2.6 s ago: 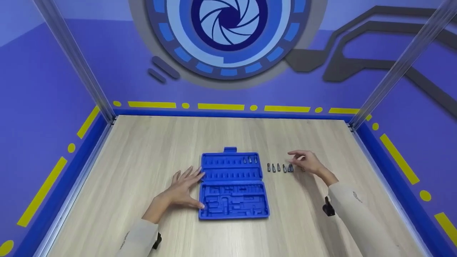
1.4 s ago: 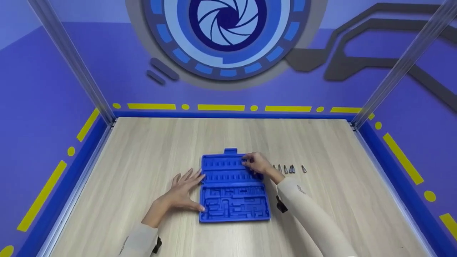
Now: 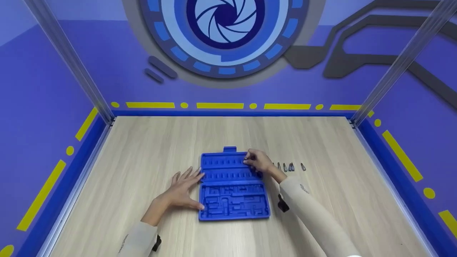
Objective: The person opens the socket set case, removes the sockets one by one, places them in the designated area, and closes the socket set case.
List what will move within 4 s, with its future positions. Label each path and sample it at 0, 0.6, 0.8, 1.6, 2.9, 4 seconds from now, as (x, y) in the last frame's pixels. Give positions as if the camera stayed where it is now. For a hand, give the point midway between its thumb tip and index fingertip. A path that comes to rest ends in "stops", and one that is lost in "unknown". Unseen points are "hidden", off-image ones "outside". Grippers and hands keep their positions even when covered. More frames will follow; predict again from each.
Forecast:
small metal bit socket: (245, 158) (256, 155) (268, 153) (300, 156) (309, 167) hidden
right hand: (248, 164) (260, 156) (270, 154) (302, 158) (310, 169) (278, 158)

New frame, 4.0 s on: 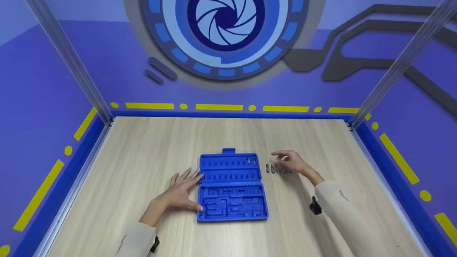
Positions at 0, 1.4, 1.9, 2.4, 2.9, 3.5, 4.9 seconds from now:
small metal bit socket: (249, 161) (249, 159) (249, 158) (250, 160) (257, 155) (281, 153) (312, 166)
right hand: (277, 160) (251, 162) (252, 162) (253, 165) (259, 156) (282, 155) (313, 169)

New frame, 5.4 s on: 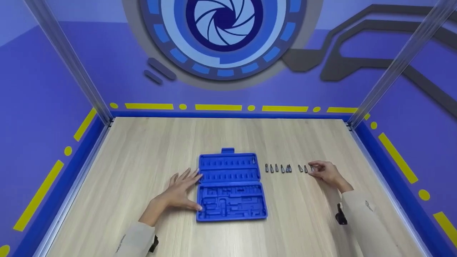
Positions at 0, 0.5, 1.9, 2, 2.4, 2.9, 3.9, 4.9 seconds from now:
right hand: (311, 171) (314, 169) (259, 162) (257, 162) (256, 161) (256, 162) (257, 166) (261, 156)

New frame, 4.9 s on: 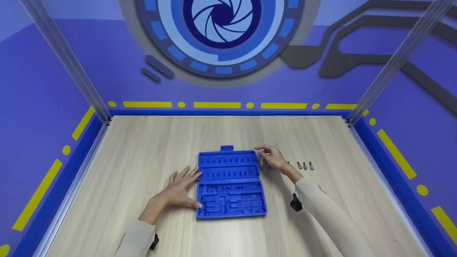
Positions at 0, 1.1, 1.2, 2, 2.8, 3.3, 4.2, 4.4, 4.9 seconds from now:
small metal bit socket: (256, 153) (285, 155) (293, 156) (319, 165) stops
right hand: (260, 153) (287, 159) (294, 159) (320, 167) (318, 168) (320, 168) (294, 165) (285, 168) (267, 167)

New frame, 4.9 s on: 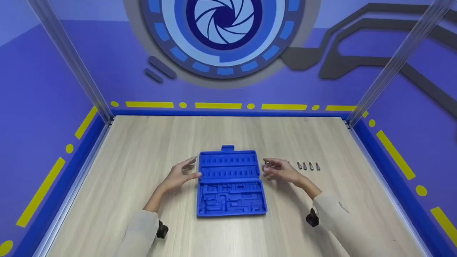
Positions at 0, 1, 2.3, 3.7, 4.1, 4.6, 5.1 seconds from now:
blue plastic socket case: (231, 183) (230, 181) (227, 171) (227, 173) (227, 168) stops
left hand: (201, 168) (201, 166) (198, 156) (208, 175) (209, 170) stops
right hand: (268, 167) (259, 162) (261, 153) (248, 175) (248, 170) (235, 173) (233, 173)

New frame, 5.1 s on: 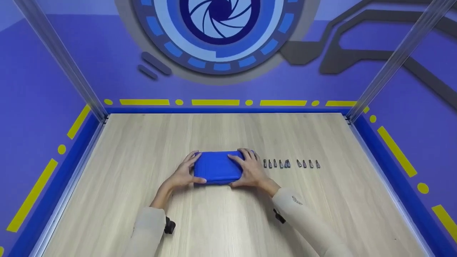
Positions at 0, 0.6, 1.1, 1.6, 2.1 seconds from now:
left hand: (207, 169) (206, 169) (205, 170) (203, 169) (183, 163)
right hand: (231, 172) (235, 172) (254, 171) (255, 170) (276, 158)

